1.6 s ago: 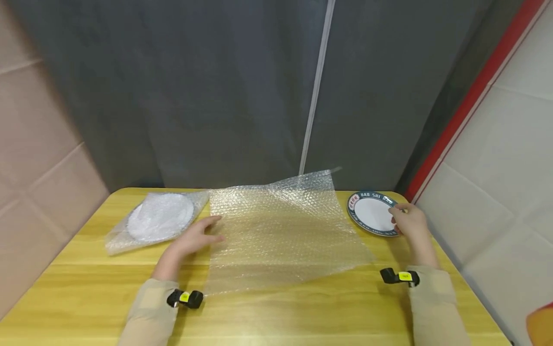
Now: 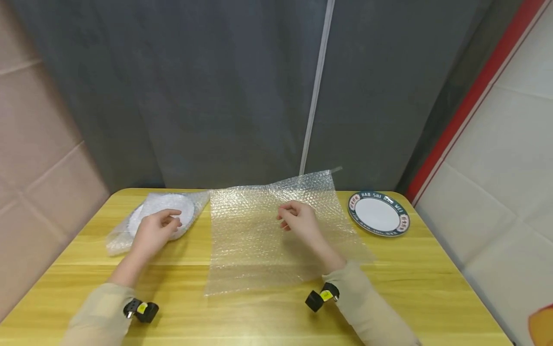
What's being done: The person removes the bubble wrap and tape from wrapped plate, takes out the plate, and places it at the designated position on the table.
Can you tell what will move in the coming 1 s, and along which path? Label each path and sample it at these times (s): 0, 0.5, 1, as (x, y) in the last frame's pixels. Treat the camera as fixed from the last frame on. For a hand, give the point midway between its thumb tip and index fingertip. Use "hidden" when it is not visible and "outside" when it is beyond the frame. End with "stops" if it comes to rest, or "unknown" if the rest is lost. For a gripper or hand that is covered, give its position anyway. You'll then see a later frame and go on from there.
left hand: (176, 216) (154, 211) (132, 208)
right hand: (278, 211) (250, 216) (227, 219)

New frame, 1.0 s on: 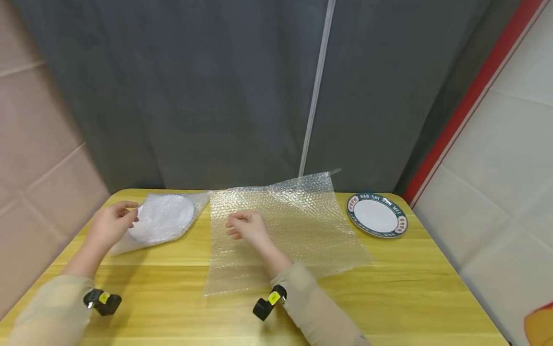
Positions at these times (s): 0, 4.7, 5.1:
right hand: (227, 220) (185, 231) (186, 229)

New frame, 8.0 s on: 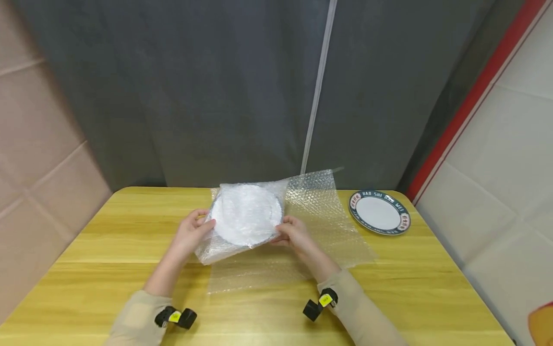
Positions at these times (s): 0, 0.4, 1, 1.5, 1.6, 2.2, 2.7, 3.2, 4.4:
white plate with thin blue rim and center motif: (246, 215) (260, 217) (272, 221) (275, 224) (275, 224) stops
bubble wrap sheet with tape on a corner: (245, 218) (258, 220) (270, 224) (273, 226) stops
left hand: (211, 217) (225, 219) (239, 223) (245, 228) (246, 229) stops
right hand: (275, 229) (289, 232) (302, 237) (303, 240) (302, 240) (301, 243) (302, 237) (301, 234) (276, 250)

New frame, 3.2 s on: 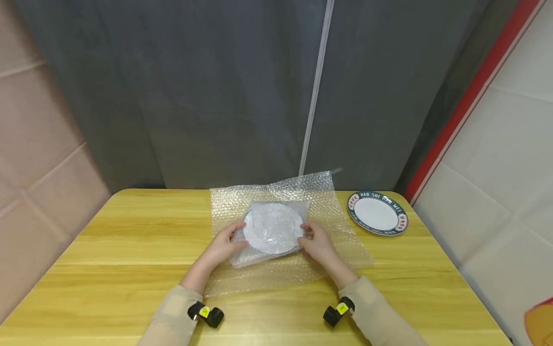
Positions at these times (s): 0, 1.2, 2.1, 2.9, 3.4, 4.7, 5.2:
right hand: (300, 235) (276, 250) (272, 254) (272, 253) (274, 255) (284, 233) (285, 222)

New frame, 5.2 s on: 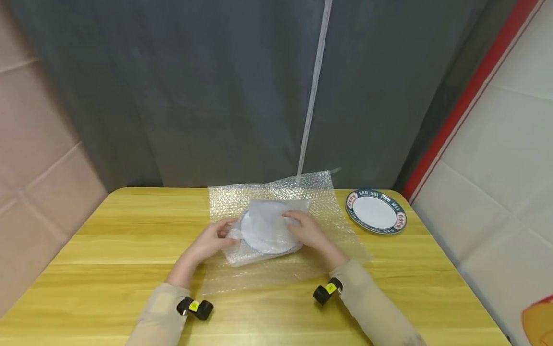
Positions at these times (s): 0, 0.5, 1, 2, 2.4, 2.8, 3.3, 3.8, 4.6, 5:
bubble wrap sheet with tape on a corner: (269, 229) (267, 226) (264, 220) (263, 219) (264, 219) (266, 219) (268, 220) (270, 223) (271, 226) (273, 234)
left hand: (235, 231) (225, 227) (215, 222) (203, 216) (201, 217) (201, 214) (211, 227) (224, 234) (235, 251) (237, 254)
right hand: (285, 221) (286, 206) (287, 199) (295, 199) (304, 198) (313, 197) (321, 208) (332, 215) (329, 230) (325, 239)

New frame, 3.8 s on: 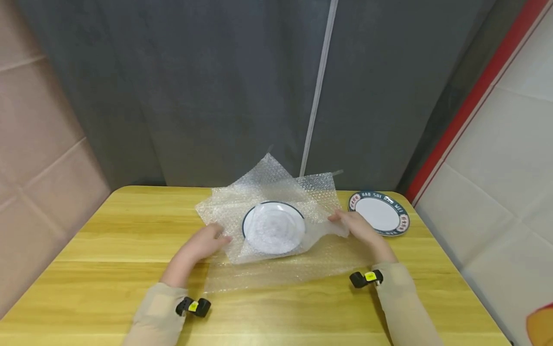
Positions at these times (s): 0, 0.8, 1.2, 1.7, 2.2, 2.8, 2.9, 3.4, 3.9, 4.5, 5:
bubble wrap sheet with tape on a corner: (271, 223) (272, 227) (274, 235) (275, 238) stops
left hand: (225, 234) (236, 251) (238, 254) (238, 257) unknown
right hand: (334, 216) (330, 231) (327, 240) (322, 246) (322, 247) (315, 233) (314, 232) (307, 231) (302, 233) stops

